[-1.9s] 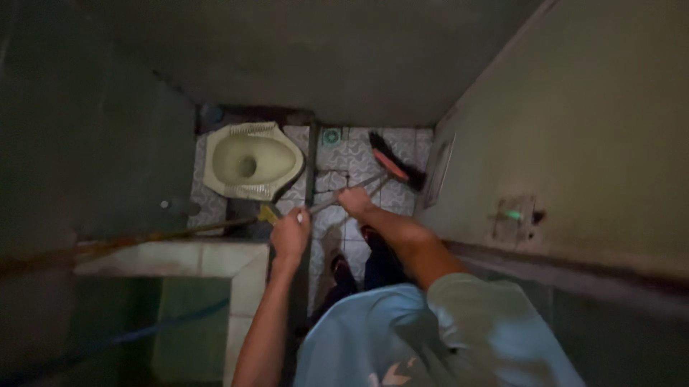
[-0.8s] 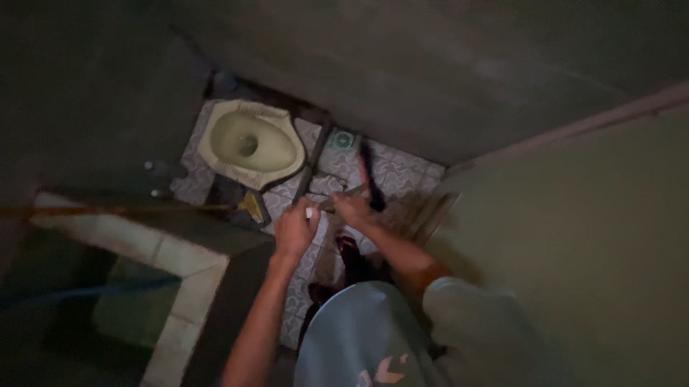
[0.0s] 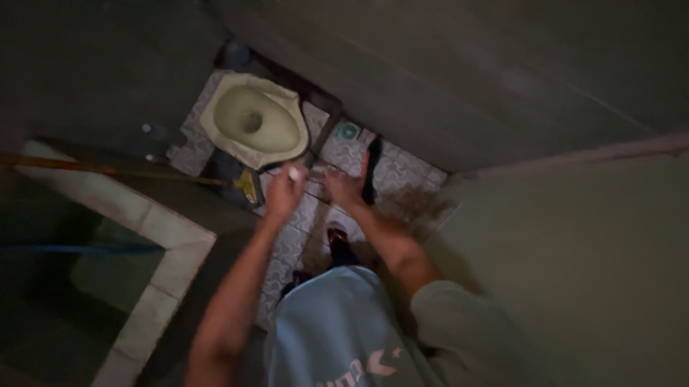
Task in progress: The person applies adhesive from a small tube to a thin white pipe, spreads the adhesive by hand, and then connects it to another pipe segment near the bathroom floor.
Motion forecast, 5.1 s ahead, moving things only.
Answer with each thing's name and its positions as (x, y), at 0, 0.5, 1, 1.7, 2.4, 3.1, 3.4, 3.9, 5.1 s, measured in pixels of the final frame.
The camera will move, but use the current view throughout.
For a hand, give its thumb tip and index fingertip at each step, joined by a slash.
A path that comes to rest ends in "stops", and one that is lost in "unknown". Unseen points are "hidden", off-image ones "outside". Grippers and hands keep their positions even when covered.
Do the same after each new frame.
broom with black bristles and orange head: (357, 177) (391, 200) (346, 185) (357, 203) (384, 205) (311, 181) (286, 200) (280, 258) (370, 193)
left hand: (304, 172)/(302, 168) (339, 190)/(337, 189) (299, 185)/(296, 177) (308, 205)/(307, 198) (332, 200)/(331, 192) (275, 197)/(274, 188) (281, 242)/(273, 238) (288, 251)/(277, 248) (314, 204)/(310, 197)
right hand: (328, 179)/(327, 173) (359, 202)/(359, 194) (318, 191)/(319, 180) (330, 204)/(328, 198) (354, 201)/(355, 195) (310, 187)/(310, 176) (280, 211)/(281, 202) (267, 253)/(271, 251) (324, 189)/(322, 189)

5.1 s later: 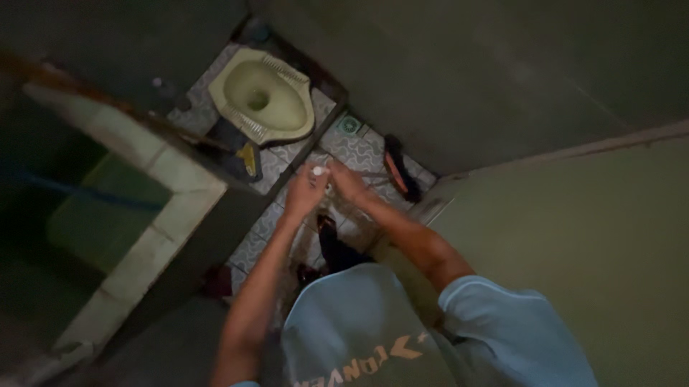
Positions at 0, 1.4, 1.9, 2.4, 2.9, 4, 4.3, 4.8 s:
broom with black bristles and orange head: (376, 175) (380, 194) (345, 192) (353, 202) (366, 185) (379, 192) (380, 209) (362, 180)
left hand: (324, 175)/(319, 169) (358, 164)/(358, 160) (318, 157)/(319, 153) (309, 192)/(316, 188) (335, 168)/(333, 163) (342, 180)/(345, 174) (341, 202)/(344, 195) (337, 169)/(341, 160)
right hand: (331, 167)/(328, 167) (355, 178)/(358, 174) (328, 189)/(337, 176) (329, 192)/(331, 192) (342, 180)/(343, 175) (351, 185)/(350, 177) (351, 203)/(349, 199) (339, 179)/(340, 173)

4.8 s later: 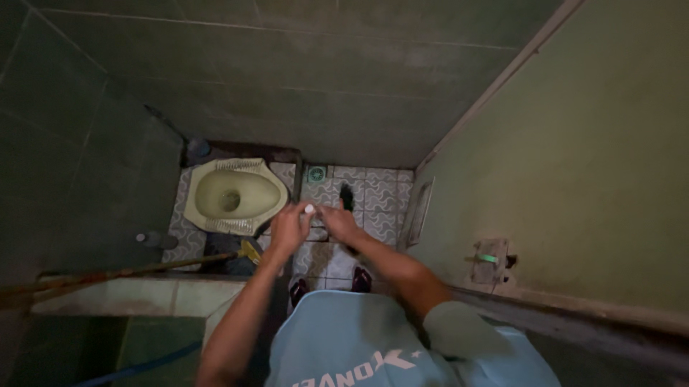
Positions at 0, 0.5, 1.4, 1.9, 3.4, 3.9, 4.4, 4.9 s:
broom with black bristles and orange head: (339, 206) (367, 222) (358, 218) (341, 207) (368, 218) (342, 203) (376, 215) (352, 209)
left hand: (311, 213)/(309, 204) (325, 221)/(327, 214) (311, 222)/(307, 219) (323, 207)/(318, 201) (321, 224)/(318, 212) (326, 208)/(323, 198) (338, 225)/(337, 215) (323, 216)/(315, 208)
right hand: (321, 217)/(320, 212) (335, 223)/(336, 221) (326, 226)/(324, 215) (331, 212)/(326, 208) (335, 221)/(330, 212) (333, 208)/(331, 206) (348, 223)/(351, 219) (331, 218)/(327, 208)

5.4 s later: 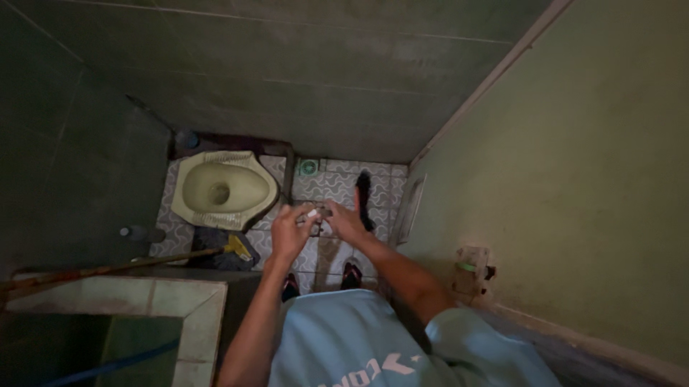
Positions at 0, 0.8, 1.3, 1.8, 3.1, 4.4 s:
broom with black bristles and orange head: (353, 209) (347, 202) (321, 208) (347, 223) (312, 214) (348, 220)
left hand: (315, 215)/(311, 206) (310, 209)/(308, 197) (294, 222)/(291, 213) (303, 234)/(302, 225) (290, 227)/(282, 219) (302, 232)/(299, 225)
right hand: (324, 218)/(325, 205) (321, 212)/(322, 202) (304, 221)/(303, 216) (315, 227)/(317, 222) (306, 227)/(302, 218) (322, 230)/(322, 224)

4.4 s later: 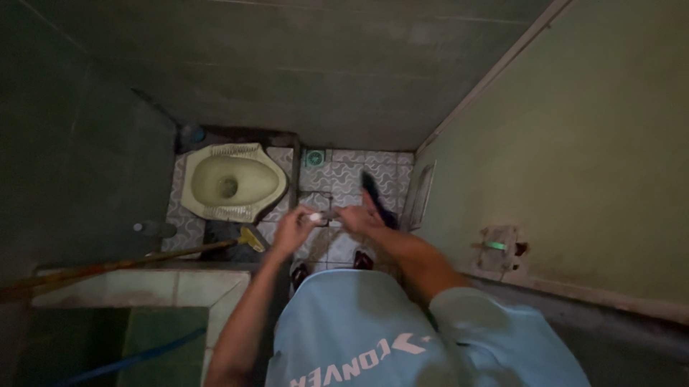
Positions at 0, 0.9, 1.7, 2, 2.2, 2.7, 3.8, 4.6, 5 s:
broom with black bristles and orange head: (364, 209) (354, 207) (348, 185) (374, 155) (382, 162) (348, 194) (373, 209) (378, 208) (368, 215)
left hand: (320, 219)/(316, 212) (333, 204)/(331, 192) (307, 200)/(306, 191) (345, 188)/(339, 183) (356, 199)/(349, 197) (316, 192)/(318, 189) (327, 215)/(331, 206) (343, 217)/(340, 208) (326, 226)/(326, 216)
right hand: (337, 219)/(337, 213) (336, 208)/(338, 203) (328, 200)/(324, 196) (352, 170)/(353, 175) (360, 174)/(360, 177) (328, 200)/(328, 201) (342, 213)/(342, 208) (354, 214)/(357, 210) (345, 225)/(344, 221)

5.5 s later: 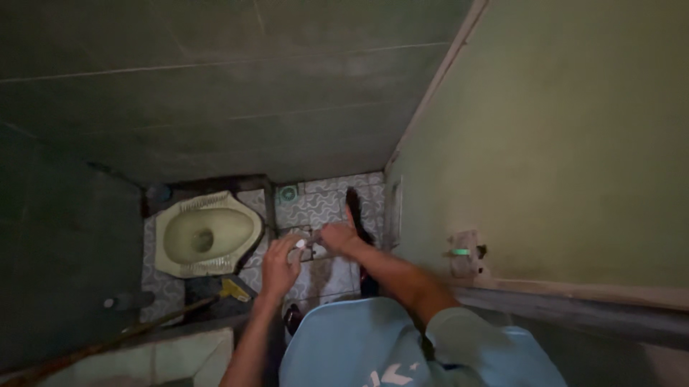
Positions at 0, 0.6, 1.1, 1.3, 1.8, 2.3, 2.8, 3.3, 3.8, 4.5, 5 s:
broom with black bristles and orange head: (344, 225) (349, 231) (342, 213) (342, 223) (340, 224) (353, 219) (327, 226) (343, 209) (331, 226) (326, 224) (333, 212)
left hand: (299, 250)/(300, 238) (309, 245)/(310, 240) (303, 239)/(301, 233) (304, 243)/(302, 238) (301, 237)/(298, 232) (320, 245)/(320, 235) (294, 243)/(288, 229) (305, 237)/(303, 227) (293, 240)/(291, 230) (297, 251)/(286, 232) (297, 241)/(295, 229)
right hand: (323, 244)/(321, 241) (328, 244)/(325, 237) (316, 232)/(317, 223) (318, 238)/(318, 232) (327, 234)/(322, 227) (338, 227)/(337, 227) (311, 239)/(310, 236) (323, 222)/(320, 220) (314, 239)/(311, 231) (313, 239)/(307, 234) (316, 232)/(311, 223)

